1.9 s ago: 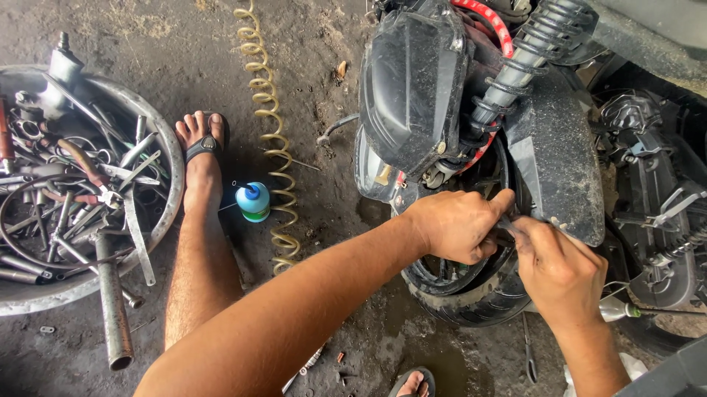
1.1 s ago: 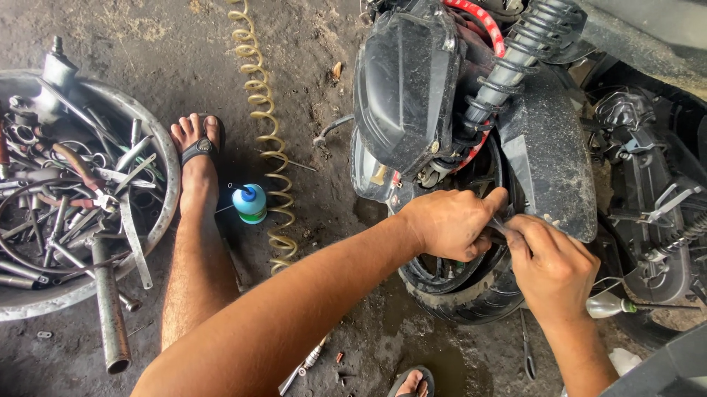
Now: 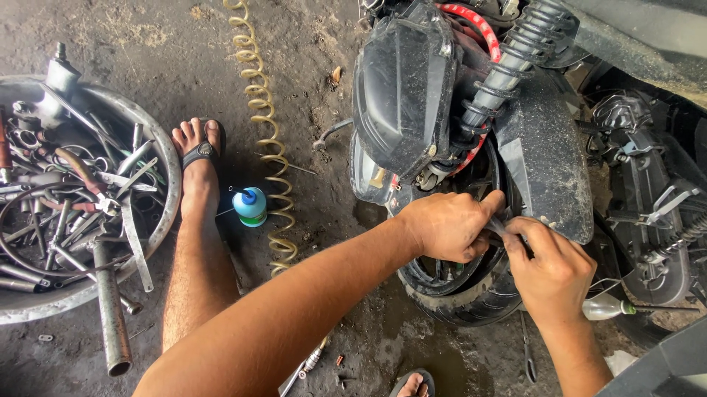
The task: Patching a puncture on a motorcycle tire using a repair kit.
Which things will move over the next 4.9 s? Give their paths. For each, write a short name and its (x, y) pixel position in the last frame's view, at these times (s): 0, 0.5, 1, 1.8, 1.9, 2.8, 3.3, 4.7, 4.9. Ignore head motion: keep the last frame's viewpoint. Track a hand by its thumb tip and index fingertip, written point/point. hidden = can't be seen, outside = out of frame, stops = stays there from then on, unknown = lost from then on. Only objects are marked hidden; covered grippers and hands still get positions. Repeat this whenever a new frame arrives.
right hand: (508, 229)/(514, 225) (501, 235)/(511, 211) (513, 234)/(511, 219) (513, 233)/(510, 222) (513, 232)/(510, 222) (512, 233)/(509, 220) (561, 377)/(541, 342) (560, 355)/(545, 329) (556, 314)/(543, 311)

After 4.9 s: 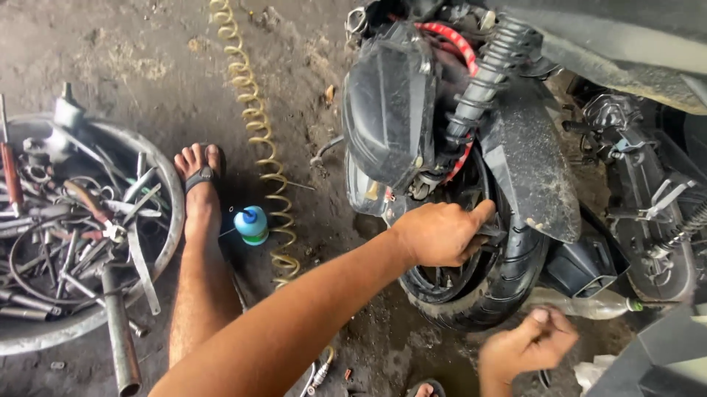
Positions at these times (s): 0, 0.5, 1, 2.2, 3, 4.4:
right hand: (550, 313)/(539, 310) (503, 246)/(504, 230) (500, 239)/(499, 231) (496, 237)/(496, 225) (499, 235)/(500, 224) (493, 242)/(494, 220)

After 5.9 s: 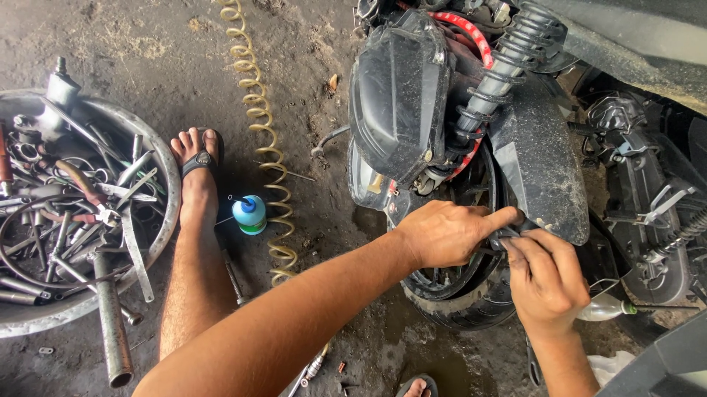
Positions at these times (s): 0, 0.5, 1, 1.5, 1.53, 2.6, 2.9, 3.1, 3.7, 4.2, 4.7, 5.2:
left hand: (475, 246)/(512, 213) (479, 246)/(503, 214) (476, 251)/(503, 216) (480, 241)/(496, 215) (480, 242)/(496, 215) (474, 246)/(505, 211) (475, 247)/(504, 209) (475, 251)/(508, 212) (478, 244)/(498, 211) (475, 246)/(502, 206) (475, 248)/(506, 211) (471, 249)/(505, 214)
right hand: (508, 239)/(521, 239) (500, 246)/(507, 239) (501, 242)/(515, 245) (497, 243)/(505, 238) (497, 243)/(506, 239) (503, 242)/(508, 234) (503, 241)/(511, 238) (505, 241)/(513, 237) (498, 241)/(512, 232) (504, 239)/(512, 236) (501, 237)/(509, 232) (529, 336)/(527, 326)

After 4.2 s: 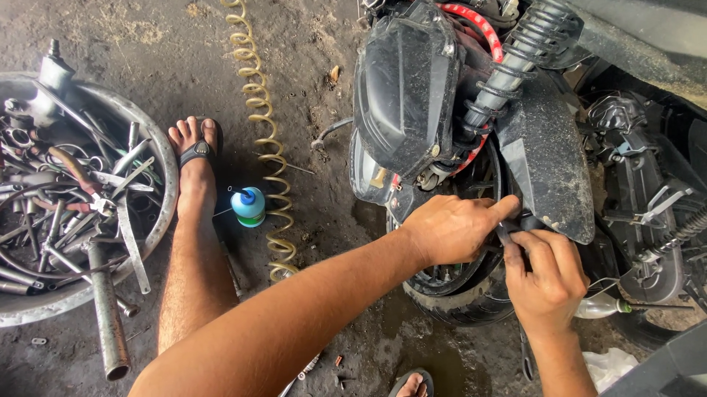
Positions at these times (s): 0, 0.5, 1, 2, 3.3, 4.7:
left hand: (481, 245)/(509, 204) (481, 246)/(513, 210) (477, 247)/(513, 212) (486, 240)/(512, 206) (489, 232)/(508, 197) (485, 231)/(508, 197)
right hand: (510, 238)/(519, 234) (507, 236)/(516, 231) (529, 335)/(527, 324) (519, 257)/(534, 250) (501, 240)/(517, 242) (507, 238)/(528, 235)

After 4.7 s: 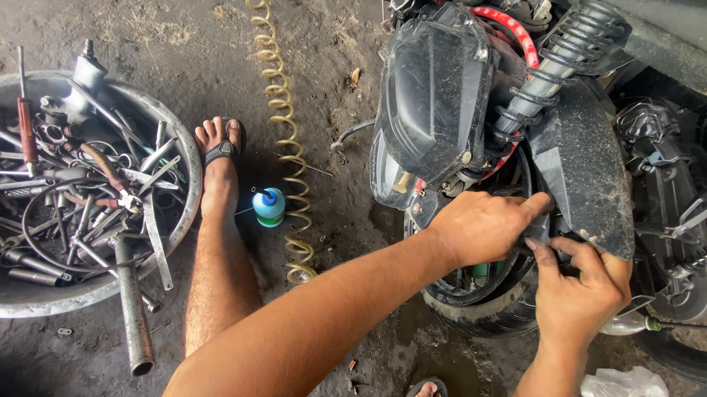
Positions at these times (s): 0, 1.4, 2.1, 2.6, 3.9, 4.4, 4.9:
small clear plastic bag: (538, 232) (539, 231) (546, 229) (547, 229) (556, 235) (553, 234) (590, 299)
left hand: (511, 236)/(537, 202) (509, 238)/(540, 199) (518, 232)/(534, 205) (514, 231)/(527, 213) (512, 229)/(525, 213) (513, 229)/(525, 214) (507, 234)/(536, 217)
right hand: (533, 245)/(556, 242) (536, 247)/(556, 247) (536, 248)/(559, 247) (539, 248)/(551, 248) (551, 252)/(561, 250) (551, 254)/(563, 253) (579, 311)/(596, 315)

